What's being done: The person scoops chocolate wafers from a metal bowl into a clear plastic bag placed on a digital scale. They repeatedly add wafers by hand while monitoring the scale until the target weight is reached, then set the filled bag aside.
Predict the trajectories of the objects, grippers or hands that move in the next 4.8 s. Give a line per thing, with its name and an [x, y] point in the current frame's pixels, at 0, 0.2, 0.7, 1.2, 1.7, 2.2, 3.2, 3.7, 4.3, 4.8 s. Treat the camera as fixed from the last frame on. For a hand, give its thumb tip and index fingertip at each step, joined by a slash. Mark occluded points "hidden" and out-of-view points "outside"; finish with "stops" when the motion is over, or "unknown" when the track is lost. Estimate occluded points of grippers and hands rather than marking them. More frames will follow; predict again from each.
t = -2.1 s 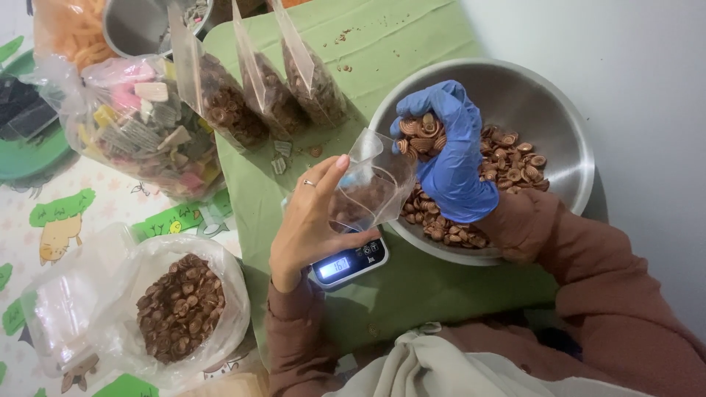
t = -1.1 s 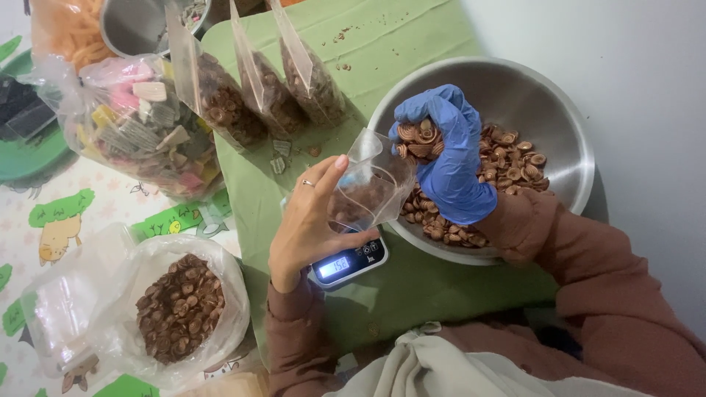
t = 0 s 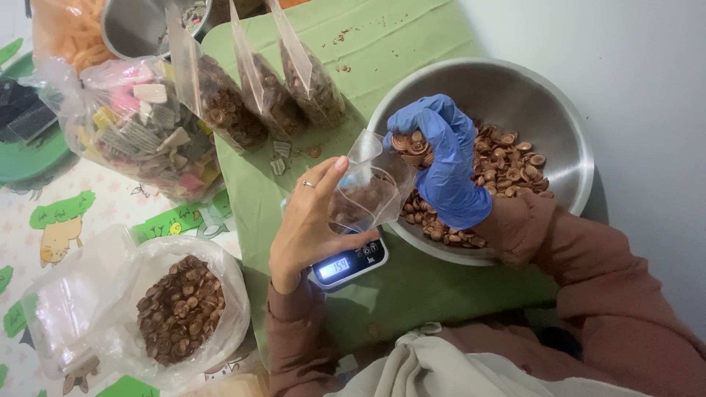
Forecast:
handful of chocolate wafers: [411, 148] [410, 148] [408, 150] [407, 151] [405, 154] [404, 161] [390, 180] hidden hidden hidden
right hand: [417, 111]/[405, 118] [418, 111]/[405, 118] [416, 113]/[406, 119] [413, 117]/[404, 122] [410, 119]/[401, 125] [414, 118]/[400, 130] [410, 118]/[398, 136] [410, 103]/[400, 111] [422, 194]/[416, 151] [422, 191]/[412, 148]

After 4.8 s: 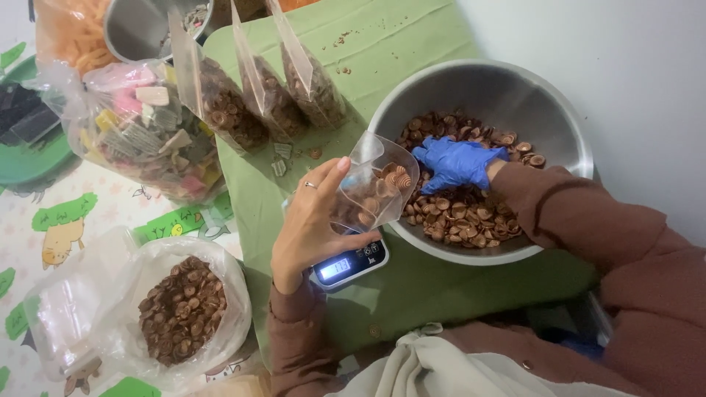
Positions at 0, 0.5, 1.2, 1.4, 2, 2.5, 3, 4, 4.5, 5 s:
handful of chocolate wafers: hidden hidden hidden hidden hidden [431, 149] [448, 120] [413, 155] [402, 169] [390, 177]
right hand: [422, 192]/[412, 149] [422, 193]/[404, 155] [421, 191]/[406, 158] [415, 186]/[412, 155] [424, 183]/[416, 170] [417, 138]/[405, 135] [444, 79]/[427, 103] [422, 107]/[412, 94] [408, 127]/[402, 112] [396, 149]/[385, 135]

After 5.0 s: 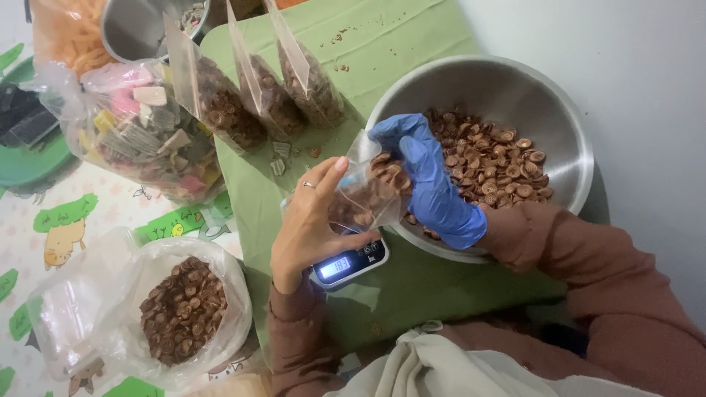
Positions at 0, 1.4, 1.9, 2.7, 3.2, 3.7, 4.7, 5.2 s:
clear plastic zip bag of wafers: [365, 189] [284, 193] [287, 193] [305, 192] [302, 171] [305, 175] [301, 182] [289, 184]
left hand: [377, 241]/[343, 158] [327, 246]/[209, 157] [329, 234]/[213, 152] [257, 180]/[262, 165] [248, 175]/[250, 174] [256, 188]/[259, 199] [285, 241]/[248, 210] [325, 229]/[286, 164]
right hand: [393, 146]/[382, 132] [319, 239]/[322, 215] [327, 243]/[339, 223] [346, 188]/[351, 188] [348, 171]/[356, 167] [355, 181]/[363, 181] [361, 182]/[360, 177] [341, 212]/[349, 212]

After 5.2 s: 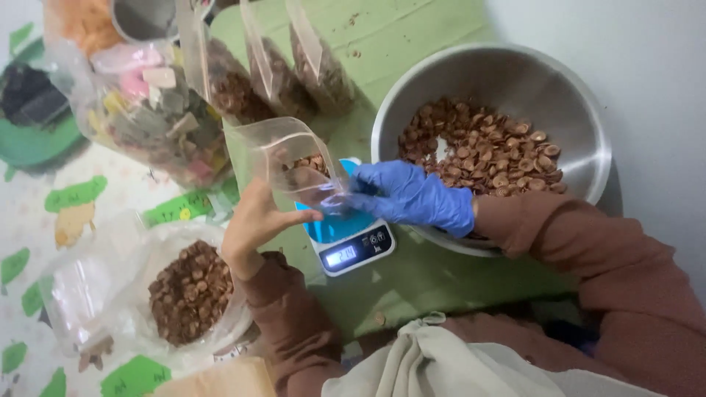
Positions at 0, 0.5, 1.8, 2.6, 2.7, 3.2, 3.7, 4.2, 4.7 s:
clear plastic zip bag of wafers: [296, 168] [313, 140] [339, 174] stops
left hand: [331, 215]/[293, 147] [364, 214]/[307, 150] [345, 217]/[302, 167] [352, 220]/[307, 170] stops
right hand: [348, 198]/[356, 198] [358, 181]/[351, 177] [432, 194]/[425, 140] [425, 210]/[419, 151] stops

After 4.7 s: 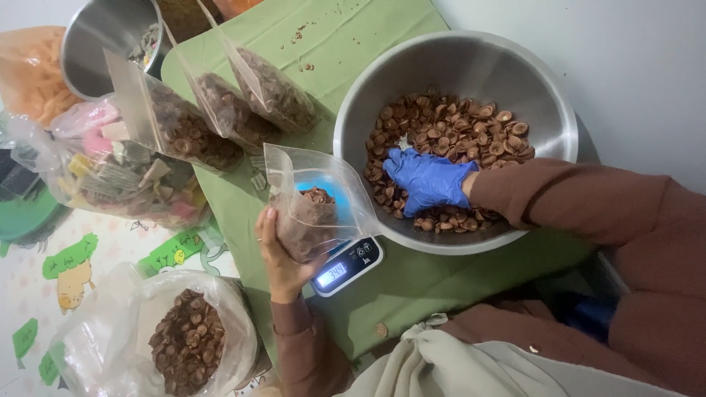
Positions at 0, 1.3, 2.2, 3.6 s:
clear plastic zip bag of wafers: [312, 203] [312, 204] [312, 204] [352, 176]
handful of chocolate wafers: hidden hidden [396, 172] [405, 131]
left hand: [332, 246]/[271, 211] [332, 246]/[271, 213] [332, 246]/[270, 211] [365, 240]/[314, 142]
right hand: [402, 218]/[385, 161] [409, 206]/[398, 177] [389, 181]/[383, 180] [393, 93]/[386, 107]

